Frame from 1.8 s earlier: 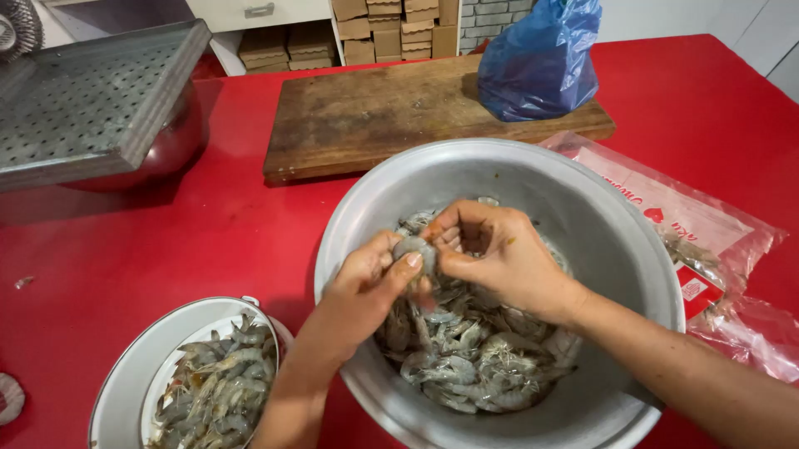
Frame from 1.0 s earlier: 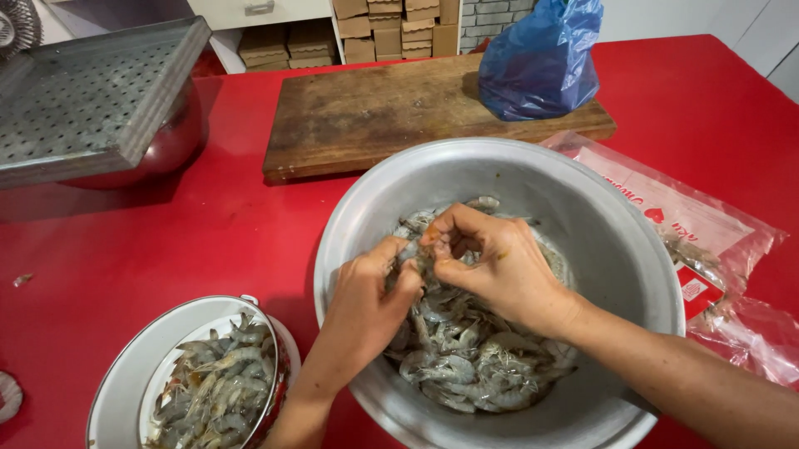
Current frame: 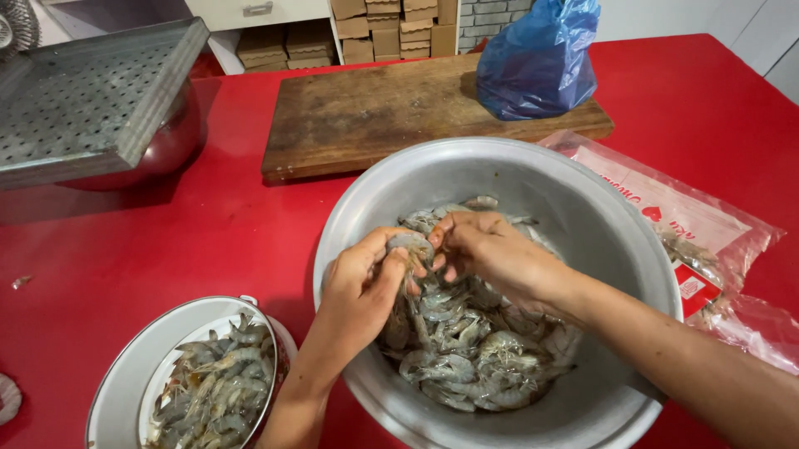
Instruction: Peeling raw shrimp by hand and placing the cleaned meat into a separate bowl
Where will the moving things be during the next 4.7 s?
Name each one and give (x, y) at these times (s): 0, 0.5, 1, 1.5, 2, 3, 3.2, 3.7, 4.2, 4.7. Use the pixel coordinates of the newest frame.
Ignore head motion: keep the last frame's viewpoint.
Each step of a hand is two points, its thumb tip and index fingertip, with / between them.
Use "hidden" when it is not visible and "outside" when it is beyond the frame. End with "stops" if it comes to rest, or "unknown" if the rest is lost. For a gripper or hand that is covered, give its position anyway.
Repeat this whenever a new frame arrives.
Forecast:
raw grey shrimp: (412, 247) (425, 241) (415, 249) (409, 255) (410, 258) (415, 259) (418, 259) (416, 259) (418, 263) (414, 257)
left hand: (401, 251)/(425, 242) (405, 258)/(421, 217) (393, 263)/(414, 238) (404, 265)/(411, 266) (405, 271)/(416, 286) (409, 270)/(406, 296) (413, 269)/(410, 297) (414, 264)/(422, 280) (420, 269)/(416, 281) (429, 267)/(415, 253)
right hand: (445, 236)/(427, 248) (414, 253)/(413, 254) (434, 264)/(429, 261) (422, 260)/(419, 241) (417, 267)/(416, 250) (424, 265)/(419, 250) (425, 265)/(423, 251) (421, 265)/(419, 253) (422, 260)/(428, 257) (430, 243)/(429, 247)

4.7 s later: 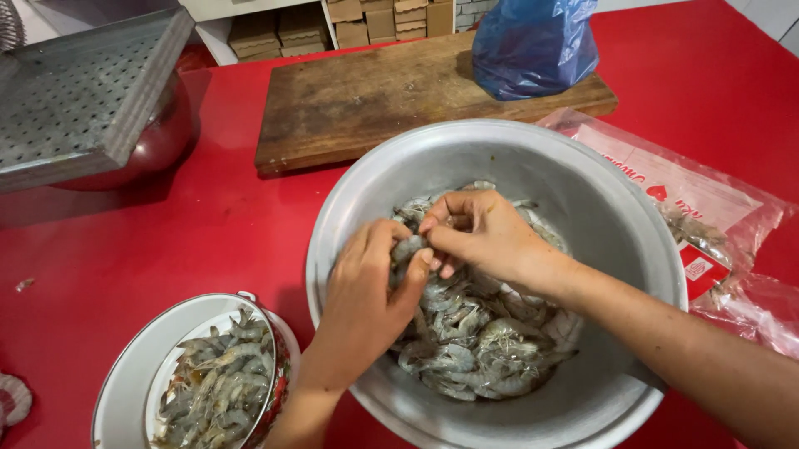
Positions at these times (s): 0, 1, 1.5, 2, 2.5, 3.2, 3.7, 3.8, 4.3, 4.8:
raw grey shrimp: (409, 248) (420, 246) (420, 243) (416, 248) (407, 257) (405, 240) (353, 254) (319, 272) (182, 328) hidden
left hand: (424, 258)/(410, 244) (421, 262)/(423, 288) (430, 264)/(411, 260) (413, 258)/(407, 267) (395, 252)/(393, 283) (382, 244)/(392, 257) (321, 244)/(338, 279) (283, 270)/(292, 296) (168, 322)/(185, 334) (326, 328)/(328, 324)
right hand: (425, 233)/(425, 236) (427, 259)/(434, 241) (435, 248)/(438, 229) (436, 253)/(431, 244) (422, 260)/(428, 255) (460, 204)/(447, 202) outside outside (743, 255)/(712, 231) (736, 262)/(739, 249)

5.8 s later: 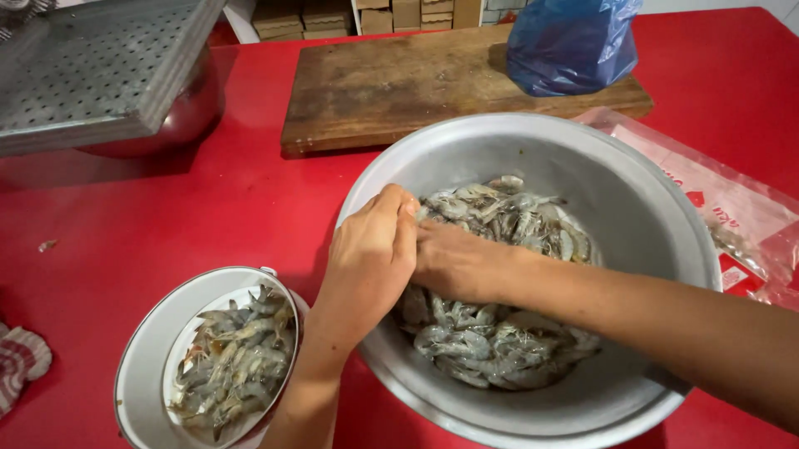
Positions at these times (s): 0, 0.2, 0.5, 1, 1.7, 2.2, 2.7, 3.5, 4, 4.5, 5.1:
raw grey shrimp: hidden hidden (432, 226) (472, 245) (459, 230) (468, 236) (455, 243) (449, 239) (449, 240) (455, 246) (443, 246)
left hand: (407, 205)/(408, 217) (410, 210)/(414, 223) (408, 213)/(423, 219) (470, 236)/(481, 227) (468, 249)/(462, 235) (466, 243)/(455, 254) (463, 250)/(454, 248) (459, 249)/(455, 234) (457, 248)/(456, 234) (464, 255)/(460, 241) (460, 254)/(453, 244)
right hand: (397, 276)/(411, 283) (396, 277)/(416, 280) (445, 249)/(452, 240) (478, 215)/(452, 194) (481, 244)/(472, 235) (473, 243)/(479, 239) (474, 247)/(475, 237) (473, 243)/(475, 236) (476, 239)/(471, 237) (485, 244)/(481, 243) (475, 250)/(476, 235)

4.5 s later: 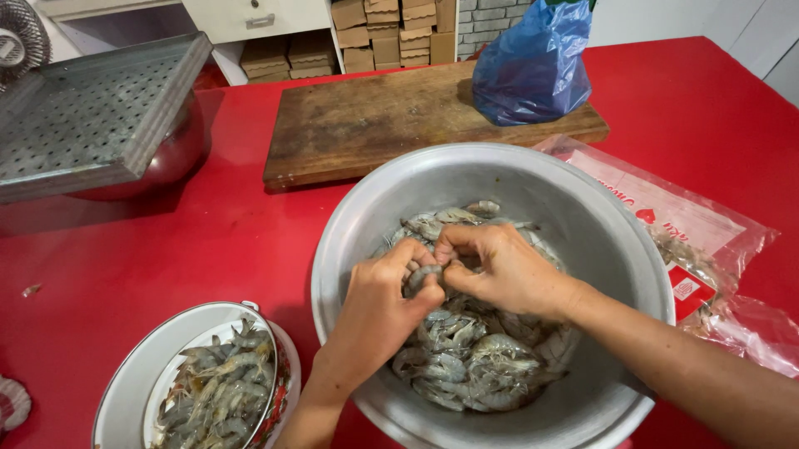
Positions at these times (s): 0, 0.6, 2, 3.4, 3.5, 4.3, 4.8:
raw grey shrimp: (423, 274) (412, 275) (416, 282) (413, 259) (415, 256) (434, 258) (417, 253)
left hand: (431, 283)/(427, 270) (429, 282)/(422, 273) (434, 290)/(426, 278) (412, 266)/(426, 264) (413, 264)/(419, 275) (426, 264)/(444, 253) (409, 276)/(412, 271)
right hand: (453, 271)/(448, 270) (443, 277)/(442, 263) (433, 284)/(442, 282) (719, 278)/(708, 275) (720, 276)/(702, 275) (467, 255)/(456, 243) (430, 249)/(423, 234)

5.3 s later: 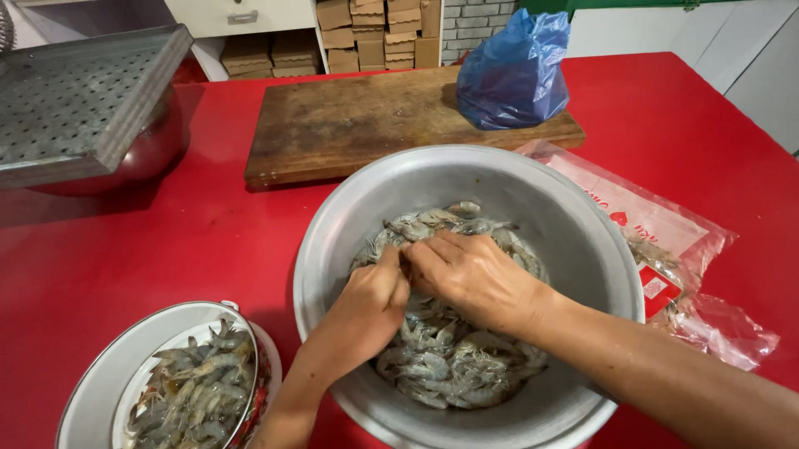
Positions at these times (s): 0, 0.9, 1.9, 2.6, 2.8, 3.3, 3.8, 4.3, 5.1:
raw grey shrimp: (406, 262) (410, 255) (405, 260) (414, 252) (409, 242) (402, 245) (402, 248) (408, 255) (412, 261)
left hand: (401, 278)/(401, 280) (400, 261)/(406, 265) (399, 266)/(397, 287) (400, 263)/(397, 247) (421, 254)/(402, 263) (407, 260)/(401, 261) (409, 268)/(398, 258) (409, 272)/(398, 273) (408, 263)/(404, 279)
right hand: (410, 267)/(422, 267) (422, 255)/(419, 247) (426, 267)/(421, 252) (427, 251)/(418, 245) (422, 248)/(423, 242) (418, 247)/(417, 246) (414, 253)/(419, 257) (411, 260)/(422, 258) (415, 262)/(429, 267)

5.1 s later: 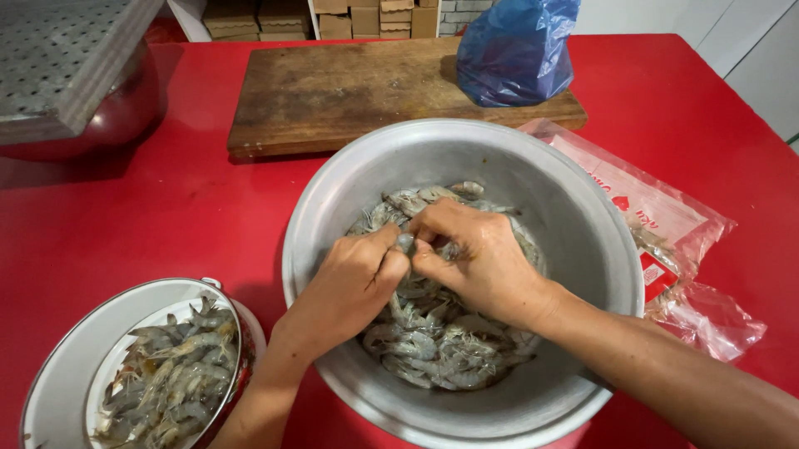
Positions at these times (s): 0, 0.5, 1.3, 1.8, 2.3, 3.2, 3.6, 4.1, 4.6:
raw grey shrimp: (404, 243) (402, 242) (400, 236) (408, 242) (402, 243) (390, 224) (388, 225) (396, 221) (400, 223)
left hand: (400, 246)/(396, 262) (392, 247)/(397, 274) (393, 244)/(400, 257) (402, 247)/(406, 264) (389, 241)/(405, 251) (383, 234)/(389, 240) (377, 224)/(389, 227) (402, 219)/(407, 226) (404, 226)/(411, 231)
right hand: (408, 245)/(423, 250) (421, 240)/(428, 246) (421, 221)/(405, 229) (420, 240)/(412, 232) (409, 238)/(403, 239) (403, 236)/(404, 227) (416, 230)/(411, 221) (410, 229)/(411, 222) (410, 235)/(414, 231)

